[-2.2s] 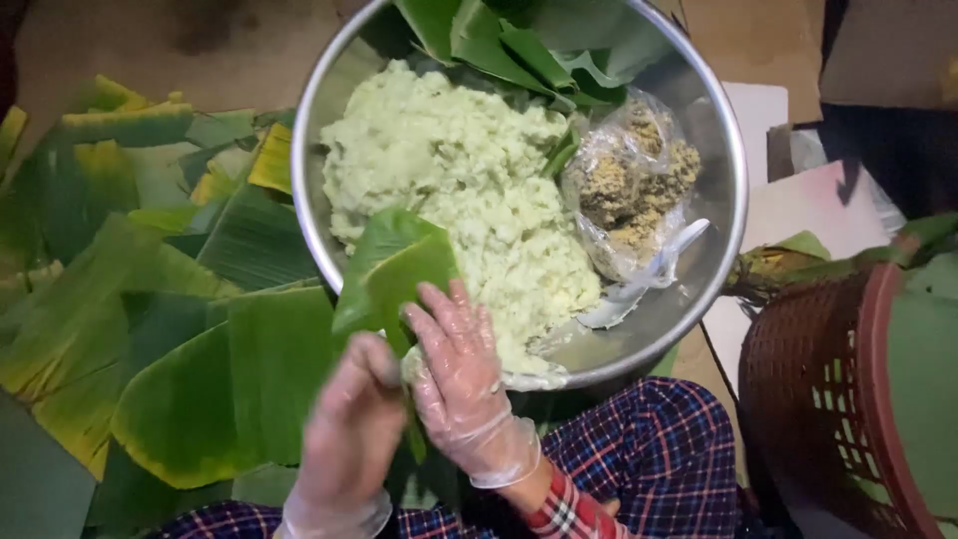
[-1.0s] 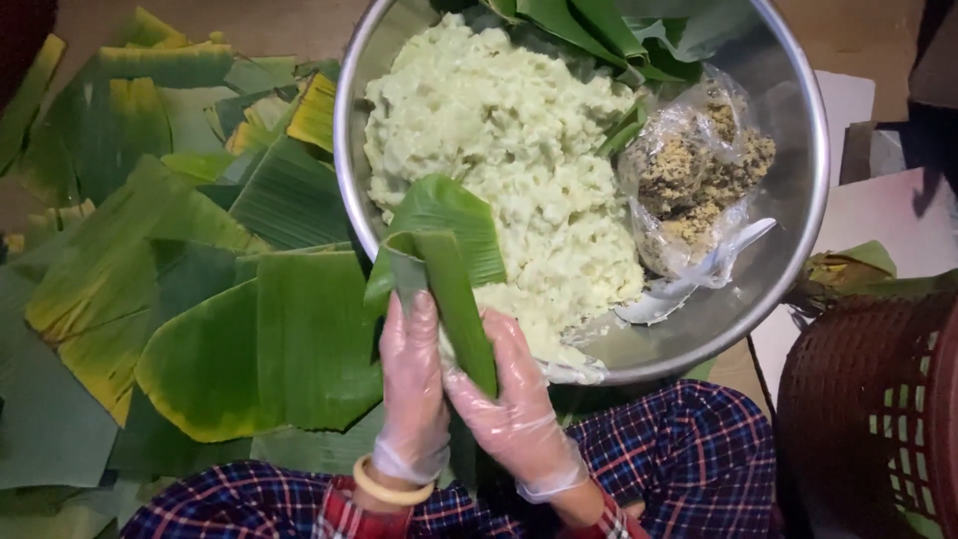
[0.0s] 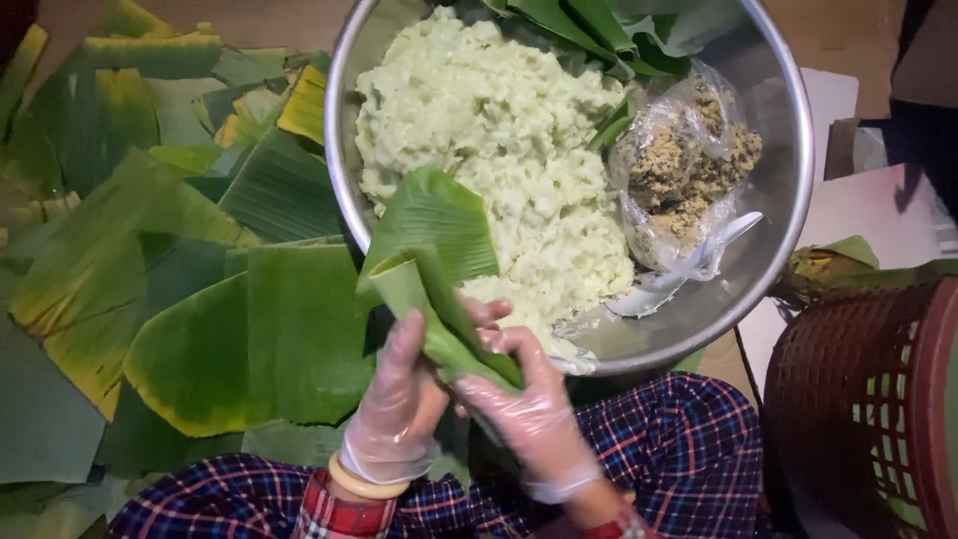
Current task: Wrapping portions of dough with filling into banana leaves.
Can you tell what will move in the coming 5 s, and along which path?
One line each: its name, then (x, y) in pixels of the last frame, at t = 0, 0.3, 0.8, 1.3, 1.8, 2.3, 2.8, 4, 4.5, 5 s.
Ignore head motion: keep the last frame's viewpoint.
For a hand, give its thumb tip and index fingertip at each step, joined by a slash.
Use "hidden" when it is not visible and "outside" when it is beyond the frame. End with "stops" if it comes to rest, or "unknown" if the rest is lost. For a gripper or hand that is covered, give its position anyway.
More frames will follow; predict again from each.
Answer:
rolled banana leaf wrapper: (446, 337) (421, 338) (436, 347) (414, 349) (411, 347) (450, 354) (462, 355) (608, 519) (228, 402) hidden
dark-bladed knife: hidden hidden hidden hidden hidden hidden hidden (687, 532) (740, 392) (753, 378)
left hand: (420, 322)/(465, 288) (400, 302)/(424, 328) (436, 320)/(453, 294) (371, 300)/(410, 326) (383, 300)/(422, 316) (423, 301)/(442, 291) (453, 310)/(457, 288) (649, 538)/(643, 534) (159, 321)/(181, 347) unknown
right hand: (458, 384)/(485, 361) (436, 393)/(456, 356) (444, 386)/(432, 304) (422, 380)/(424, 336) (439, 389)/(441, 350) (811, 442)/(797, 421) outside/(743, 502) outside (754, 469)/(769, 445) (547, 325)/(550, 272)

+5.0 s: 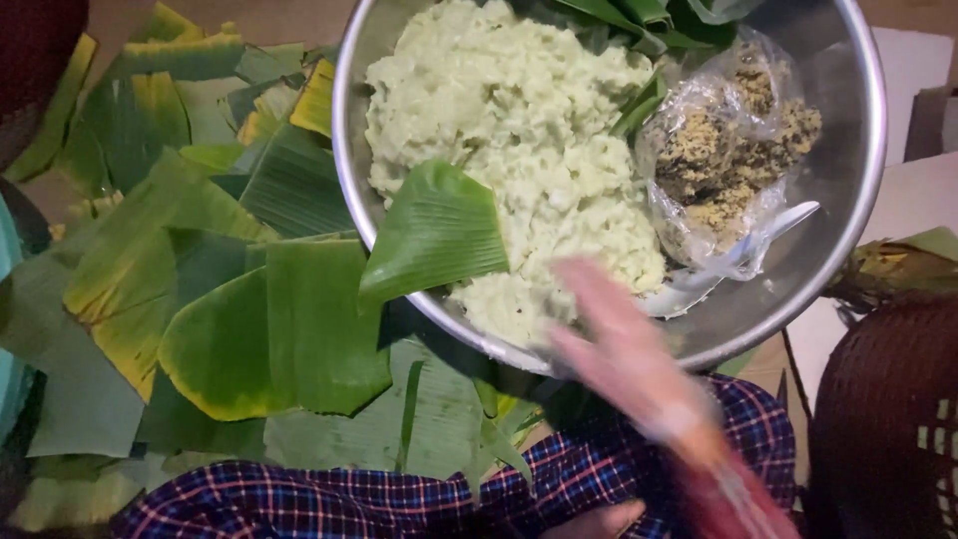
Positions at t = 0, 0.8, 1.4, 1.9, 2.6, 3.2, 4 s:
fan-shaped banana leaf piece: (434, 232) (420, 227) (415, 245) stops
pale green dough portion: hidden hidden (502, 357) (503, 327) (496, 313) (498, 310) (480, 284)
right hand: (550, 331)/(554, 275) (499, 347)/(525, 371) (472, 347)/(471, 328) (508, 343)/(499, 292) (528, 335)/(515, 312) (715, 197)/(710, 172) (488, 287)/(480, 276)

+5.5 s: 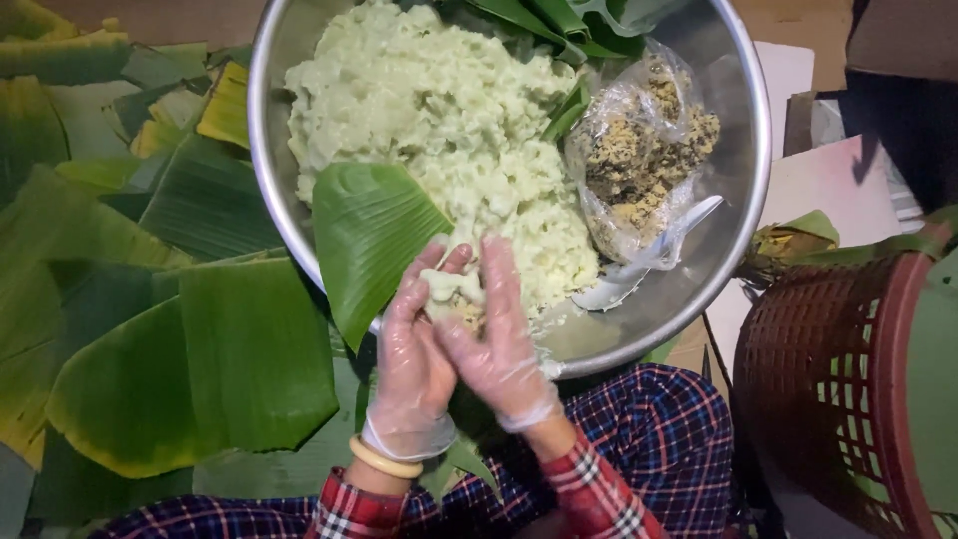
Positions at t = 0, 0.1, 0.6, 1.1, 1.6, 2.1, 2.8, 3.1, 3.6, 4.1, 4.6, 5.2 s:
pale green dough portion: (452, 295) (452, 300) (466, 317) (460, 303) stops
left hand: (420, 284)/(435, 243) (419, 285)/(434, 243) (406, 273)/(439, 233) (417, 276)/(445, 237) (420, 279)/(456, 240) (434, 277)/(454, 242) (452, 281)/(456, 243) (453, 281)/(457, 243) (450, 283)/(455, 245) (455, 285)/(458, 246) (430, 283)/(459, 249) (425, 275)/(445, 237)
right hand: (432, 315)/(478, 240) (437, 310)/(477, 232) (458, 309)/(456, 283) (430, 317)/(447, 260) (474, 314)/(462, 276) (465, 314)/(455, 280) (459, 311)/(459, 281) (458, 311)/(462, 281) (458, 311)/(459, 280) (454, 318)/(448, 286) (461, 318)/(447, 285) (453, 312)/(453, 275)

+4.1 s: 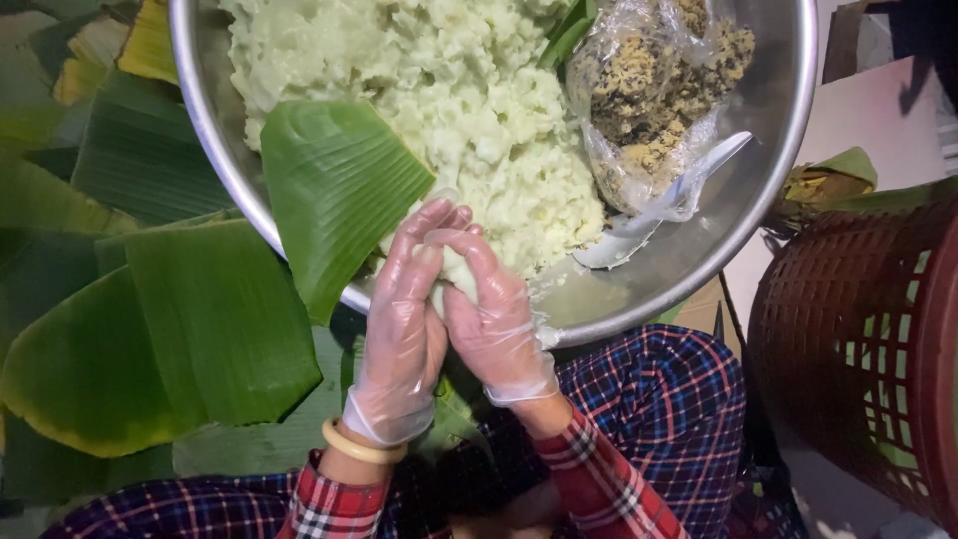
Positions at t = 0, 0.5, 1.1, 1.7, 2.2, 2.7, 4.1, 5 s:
left hand: (433, 247)/(438, 198) (402, 245)/(438, 201) (395, 235)/(421, 186) (396, 243)/(418, 196) (408, 243)/(425, 197) (416, 244)/(428, 198) (440, 249)/(462, 224) (442, 252)/(468, 236)

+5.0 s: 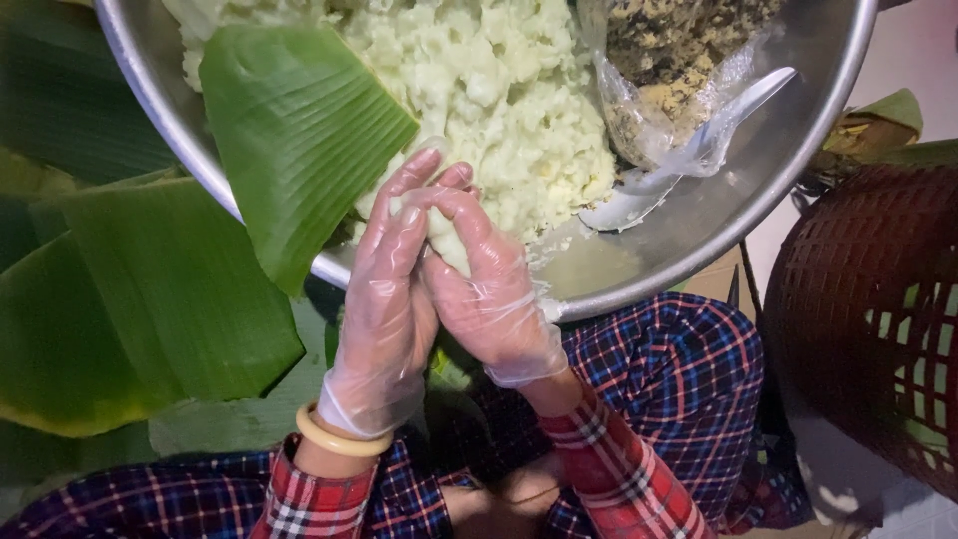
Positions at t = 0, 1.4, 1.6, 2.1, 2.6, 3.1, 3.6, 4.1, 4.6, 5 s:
pale green dough portion: (446, 240) (460, 249) (456, 242) (393, 229) (364, 207) (387, 208) (397, 194) (411, 210) (414, 225) (395, 241)
left hand: (422, 210)/(455, 190) (424, 218)/(424, 130) (450, 246)/(437, 145) (380, 199)/(380, 149) (373, 190)/(335, 121) (369, 179)/(364, 123) (386, 173)/(378, 115) (356, 158)/(409, 112) (362, 191)/(375, 99) (364, 202)/(364, 122)
right hand: (422, 259)/(412, 201) (463, 213)/(440, 187) (495, 193)/(449, 151) (479, 244)/(469, 196) (490, 281)/(480, 270) (658, 151)/(650, 123) (675, 97)/(658, 93) (423, 205)/(413, 170) (449, 198)/(454, 115) (434, 262)/(435, 157)

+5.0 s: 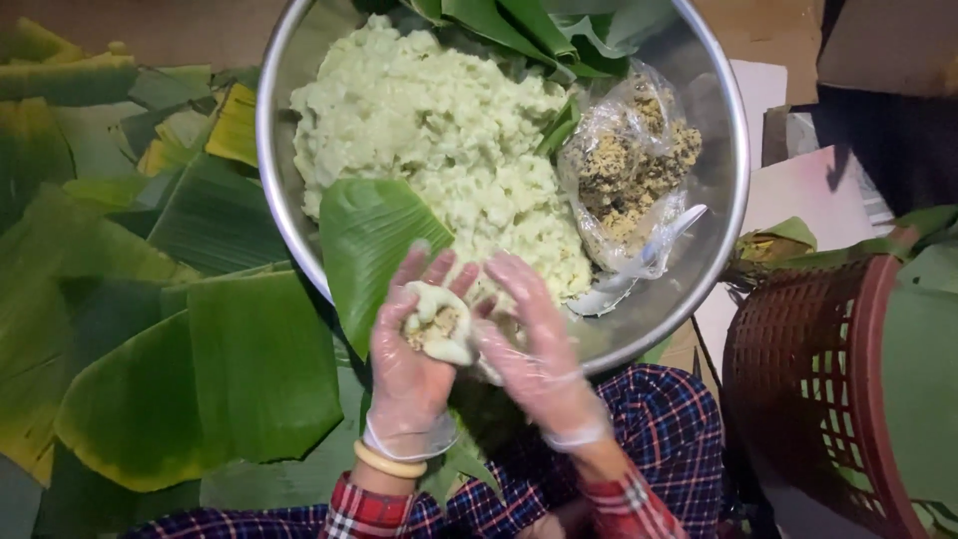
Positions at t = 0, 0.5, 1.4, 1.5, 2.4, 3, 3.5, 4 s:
fan-shaped banana leaf piece: (374, 247) (374, 247) (383, 256) (379, 246) (399, 325) (422, 315) (436, 375) (427, 348)
pale green dough portion: (437, 323) (436, 301) (482, 321) (494, 330) (398, 337) (408, 347) (418, 357) (397, 351)
left hand: (421, 296)/(420, 247) (442, 294)/(431, 252) (353, 232)/(320, 186) (370, 244)/(338, 196) (359, 328)/(400, 278) (361, 328)/(403, 285) (369, 334)/(430, 341) (354, 303)/(415, 303)
right hand: (467, 335)/(471, 268) (447, 343)/(448, 286) (485, 313)/(467, 289) (501, 316)/(482, 289) (430, 343)/(387, 316) (408, 397)/(393, 324) (441, 381)/(430, 332) (515, 269)/(502, 235)

